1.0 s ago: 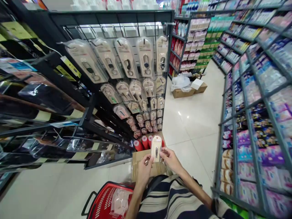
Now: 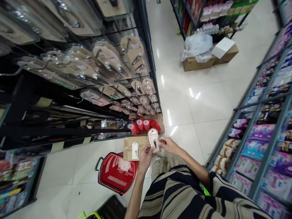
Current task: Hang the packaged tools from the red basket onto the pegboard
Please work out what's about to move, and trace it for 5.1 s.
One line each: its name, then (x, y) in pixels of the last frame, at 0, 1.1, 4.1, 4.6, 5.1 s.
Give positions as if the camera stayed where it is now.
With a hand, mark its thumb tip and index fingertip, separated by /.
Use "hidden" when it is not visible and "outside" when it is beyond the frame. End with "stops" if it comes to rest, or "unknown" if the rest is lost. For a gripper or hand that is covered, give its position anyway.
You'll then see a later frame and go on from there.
silver nail clipper pack: (154, 141) (153, 172) hidden hidden hidden
left hand: (154, 147)/(155, 147) (150, 178)/(155, 177) (131, 168)/(132, 169) unknown
right hand: (158, 143)/(159, 144) (156, 179)/(159, 172) unknown

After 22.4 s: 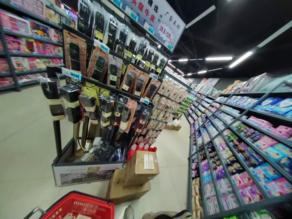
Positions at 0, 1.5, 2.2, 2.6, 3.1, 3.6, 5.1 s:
yellow nail clipper pack: (151, 162) (151, 162) (151, 162) (151, 162) (151, 162) (155, 162) (162, 132)

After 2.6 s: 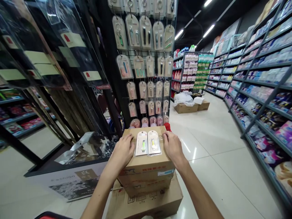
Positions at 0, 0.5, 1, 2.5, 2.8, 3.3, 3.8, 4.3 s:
yellow nail clipper pack: (154, 142) (154, 142) (162, 139) (161, 90) (160, 90) (160, 89) (160, 89) hidden
green nail clipper pack: (142, 144) (142, 144) (142, 144) (142, 144) (142, 144) (142, 144) (139, 135) (164, 96)
left hand: (132, 142)/(134, 137) (133, 142)/(135, 138) (137, 142)/(139, 139) (161, 88)/(160, 89) (160, 88)/(159, 90) (146, 120)/(142, 127) (140, 126)/(139, 122) (161, 96)/(159, 96)
right hand: (166, 134)/(162, 136) (163, 135)/(163, 137) (164, 135)/(166, 138) (165, 88)/(164, 88) (164, 88)/(162, 89) (163, 113)/(161, 115) (149, 132)/(147, 128) (169, 97)/(169, 98)

